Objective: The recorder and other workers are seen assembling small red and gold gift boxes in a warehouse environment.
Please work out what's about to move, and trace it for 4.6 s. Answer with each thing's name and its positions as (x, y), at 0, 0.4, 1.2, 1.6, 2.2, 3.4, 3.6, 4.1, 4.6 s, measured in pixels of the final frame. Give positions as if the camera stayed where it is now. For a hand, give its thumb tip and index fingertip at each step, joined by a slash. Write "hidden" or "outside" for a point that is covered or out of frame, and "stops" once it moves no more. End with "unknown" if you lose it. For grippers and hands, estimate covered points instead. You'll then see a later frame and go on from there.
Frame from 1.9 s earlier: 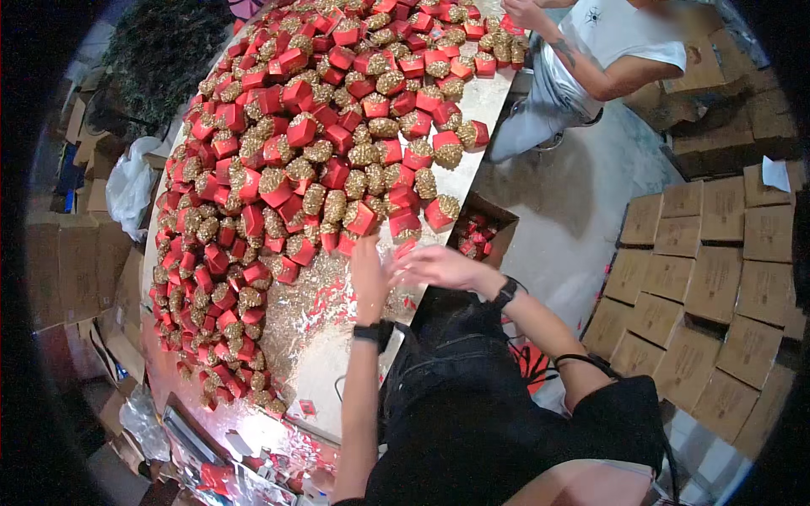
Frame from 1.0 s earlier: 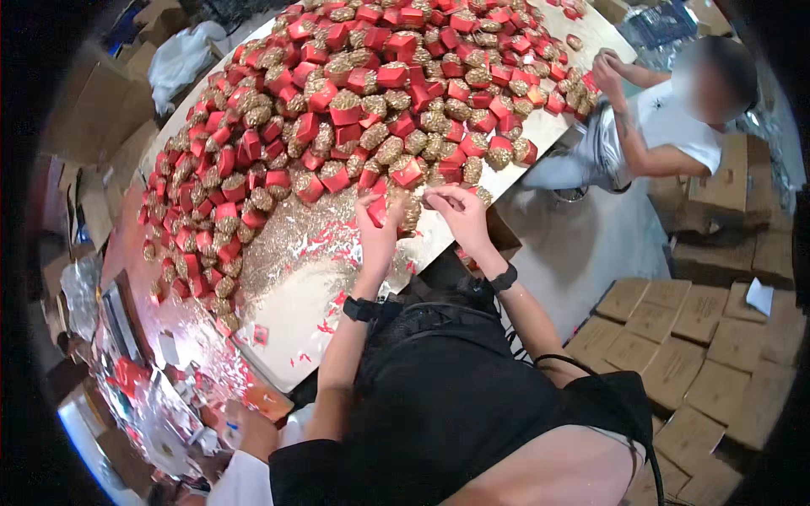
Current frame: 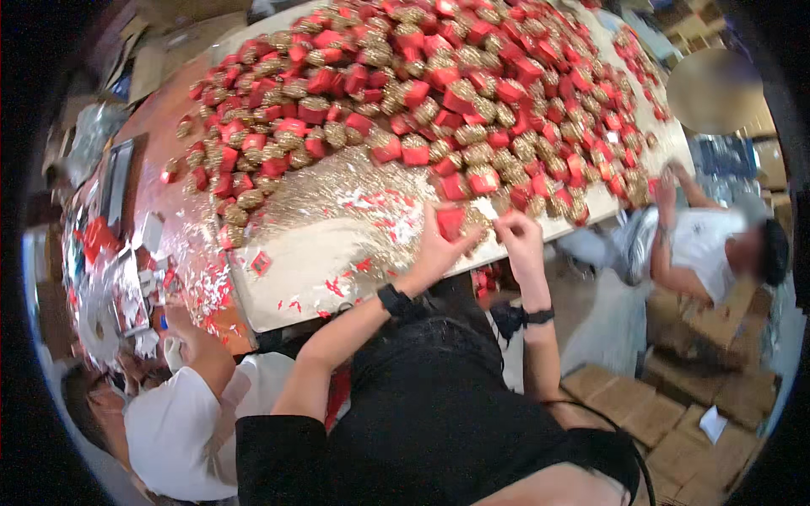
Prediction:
red and gold ornament: (385, 147) (385, 147) (385, 147) (385, 147) (385, 147) (395, 150) (424, 189) (419, 231) (425, 245)
small red paper tag: (261, 263) (261, 263) (375, 244) (457, 232) (469, 204) (483, 212) (477, 187) (442, 183) (426, 203)
left hand: (472, 228)/(445, 208) (474, 213)/(442, 193) (277, 265)/(269, 265) (451, 240)/(446, 234) (459, 199)/(453, 190) (404, 166)/(382, 141) (435, 208)/(415, 169) (428, 251)/(410, 209) (428, 270)/(424, 234)
right hand: (493, 222)/(495, 229) (489, 202)/(487, 203) (500, 302)/(501, 302) (439, 251)/(444, 207) (470, 235)/(460, 234) (480, 216)/(474, 210) (471, 198)/(470, 188) (440, 210)/(433, 206) (448, 233)/(440, 227)

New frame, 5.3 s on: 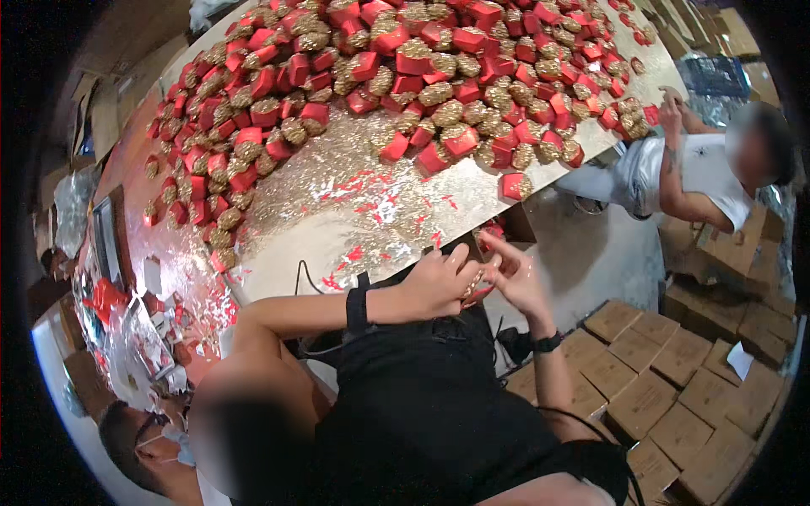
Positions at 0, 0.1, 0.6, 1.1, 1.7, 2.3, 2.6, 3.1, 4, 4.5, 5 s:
red and gold ornament: (476, 283) (479, 289) (468, 293) (459, 298) hidden hidden hidden hidden hidden hidden hidden
red and gold ornament: (394, 144) (394, 144) (394, 144) (394, 144) (394, 144) (394, 144) (394, 144) (394, 144) (425, 218) (443, 231) (593, 237)
small red paper tag: (449, 245) (453, 255) (472, 299) (464, 305) hidden hidden hidden hidden hidden hidden hidden
small red paper tag: hidden hidden hidden hidden hidden (356, 251) (373, 222) (435, 203) (454, 177) (459, 199) (625, 250)
left hand: (460, 302)/(469, 267) (460, 310)/(472, 274) (447, 303)/(465, 278) (443, 311)/(455, 276) (337, 241)/(309, 240) (346, 253)/(340, 240) (363, 219)/(357, 206) (382, 142)/(349, 136) (442, 230)/(419, 199) (445, 251)/(438, 212) (301, 255)/(268, 276)
right hand: (484, 273)/(481, 234) (488, 279)/(488, 248) (471, 282)/(470, 278) (461, 281)/(458, 280) (523, 302)/(518, 295) (362, 260)/(340, 224) (370, 240)/(369, 243) (437, 212)/(428, 208) (447, 207)/(446, 196) (467, 221)/(460, 221) (595, 259)/(601, 254)

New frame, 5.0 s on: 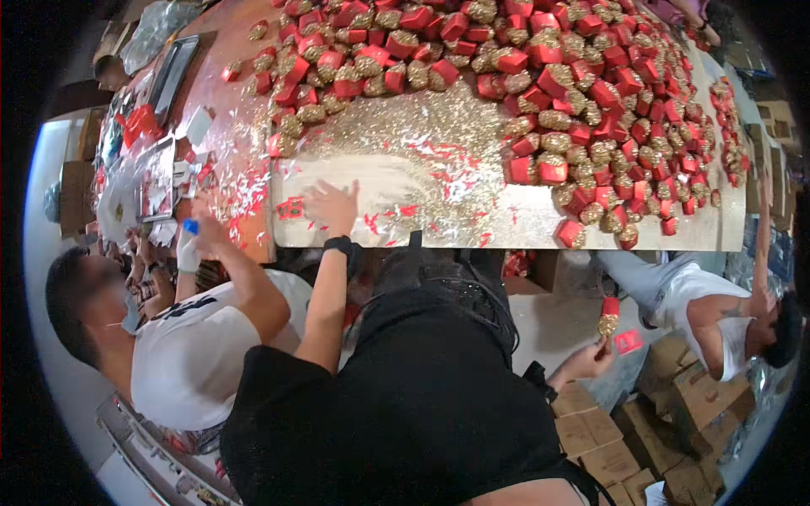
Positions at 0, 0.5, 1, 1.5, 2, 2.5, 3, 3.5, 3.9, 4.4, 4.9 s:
red and gold ornament: (525, 144) (525, 144) (525, 144) (525, 144) (510, 149) (505, 193) (503, 217) (497, 236) (588, 304) hidden hidden
small red paper tag: hidden hidden (471, 197) (530, 200) (568, 207) (553, 182) (535, 195) (529, 225) (587, 333) hidden hidden
small red paper tag: (291, 209) (409, 171) (419, 171) (419, 171) (419, 171) (419, 171) (419, 171) (419, 171) (415, 172) (456, 206) (493, 217)
left hand: (357, 184)/(314, 184) (417, 200)/(403, 186) (458, 198)/(462, 193) (519, 157)/(509, 148) (512, 160)/(502, 138) (497, 208)/(500, 172) (507, 235)/(511, 196) (490, 244)/(501, 210) (419, 182)/(402, 159) (462, 220)/(462, 213) (501, 219)/(501, 206)
right hand: (600, 335)/(607, 333) (498, 261)/(497, 258) (463, 203)/(465, 187) (531, 210)/(515, 207) (555, 212)/(550, 203) (531, 190)/(533, 181) (528, 214)/(529, 216) (520, 248)/(523, 250) (586, 326)/(590, 326) (470, 231)/(473, 202) (482, 234)/(480, 232)

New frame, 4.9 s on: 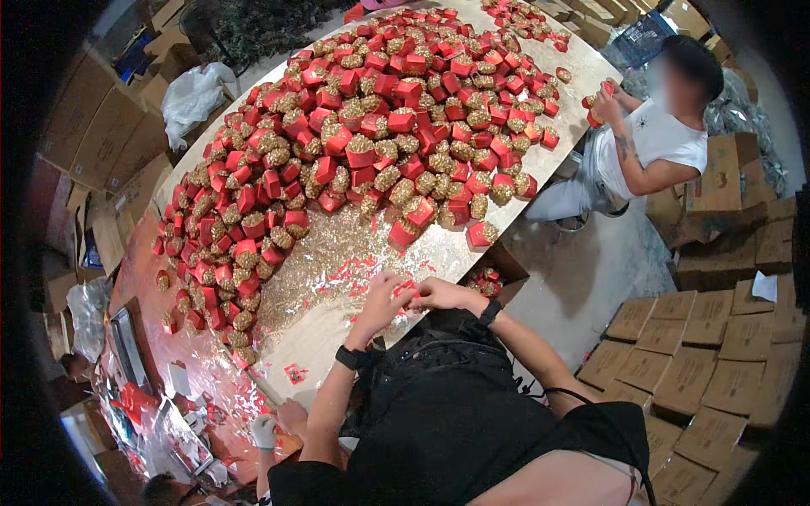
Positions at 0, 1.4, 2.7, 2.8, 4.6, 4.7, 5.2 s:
red and gold ornament: hidden (382, 236) (397, 269) (399, 272) (436, 250) stops
small red paper tag: (405, 291) (401, 208) (393, 249) (395, 251) hidden hidden hidden
small red paper tag: hidden (292, 372) (292, 372) (292, 372) (354, 290) (368, 277) (464, 247)
left hand: (409, 288)/(402, 279) (365, 228)/(375, 226) (395, 280)/(385, 254) (396, 280)/(387, 254) (353, 296)/(348, 291) (367, 276)/(363, 270) (409, 247)/(388, 224)
right hand: (411, 308)/(411, 307) (400, 220)/(396, 212) (410, 261)/(402, 258) (411, 263)/(404, 261) (373, 302)/(361, 282) (374, 288)/(364, 271) (462, 252)/(460, 242)

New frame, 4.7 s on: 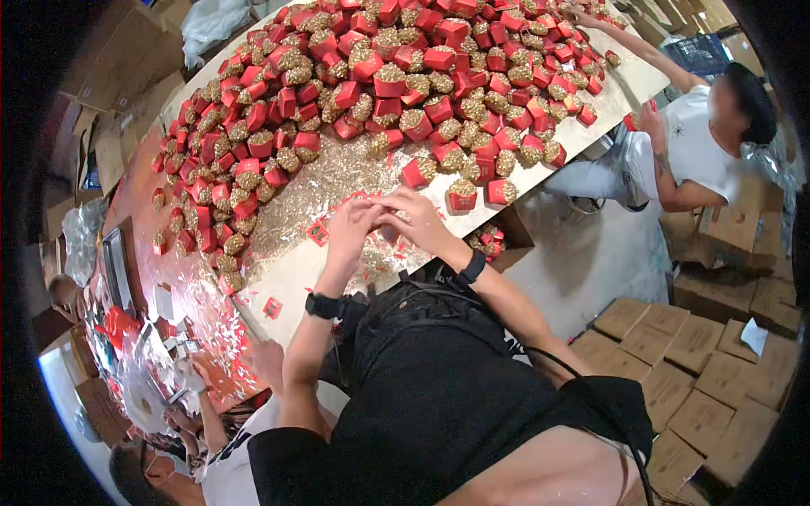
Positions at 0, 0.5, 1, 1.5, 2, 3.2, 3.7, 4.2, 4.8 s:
red and gold ornament: (419, 172) (421, 170) (414, 216) (383, 237) (384, 240) (491, 207) hidden hidden hidden
small red paper tag: (377, 210) (488, 198) (459, 199) (416, 232) (414, 237) (498, 239) hidden hidden hidden
small red paper tag: (319, 233) (319, 233) (319, 233) (319, 233) (319, 233) (318, 231) (321, 231) (350, 228) hidden
left hand: (376, 208)/(373, 201) (423, 187)/(407, 159) (425, 243)/(395, 197) (405, 261)/(362, 223) (400, 259)/(362, 232) (347, 224)/(325, 228) (335, 233)/(311, 233) (361, 235)/(346, 234) (469, 221)/(449, 224)
right hand: (382, 222)/(375, 202) (483, 203)/(482, 192) (449, 204)/(449, 192) (412, 218)/(408, 208) (414, 214)/(403, 218) (516, 218)/(521, 215) (408, 300)/(382, 287) (594, 429)/(598, 425) (464, 238)/(461, 232)

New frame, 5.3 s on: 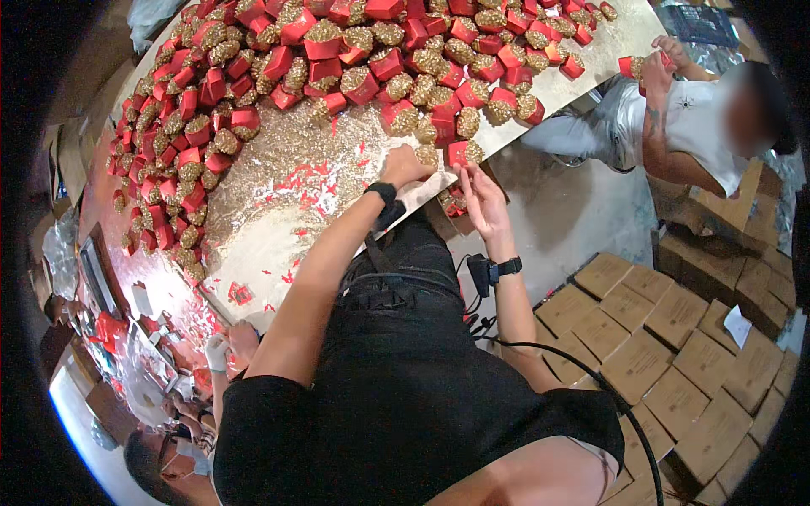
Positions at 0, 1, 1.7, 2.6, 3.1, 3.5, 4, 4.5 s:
red and gold ornament: (425, 158) (341, 225) (479, 189) hidden hidden hidden hidden hidden
red and gold ornament: (328, 106) (328, 106) (328, 106) (328, 106) (330, 108) (318, 133) (287, 200) (297, 218)
small red paper tag: hidden (356, 167) (510, 170) hidden hidden hidden hidden hidden
small red paper tag: hidden (232, 300) (232, 300) (301, 209) (374, 130) (401, 132) (310, 150) (315, 182)
left hand: (435, 170)/(406, 156) (357, 238)/(324, 217) (267, 242)/(240, 252) (299, 215)/(300, 212) (330, 112)/(306, 106) (328, 140)/(303, 132) (302, 210)/(277, 194) (308, 228)/(287, 200)
right hand: (480, 172)/(470, 167) (363, 190)/(357, 192) (506, 191)/(507, 185) (305, 232)/(290, 210) (405, 143)/(397, 140) (407, 143)/(405, 135) (329, 160)/(314, 149) (322, 194)/(314, 185)

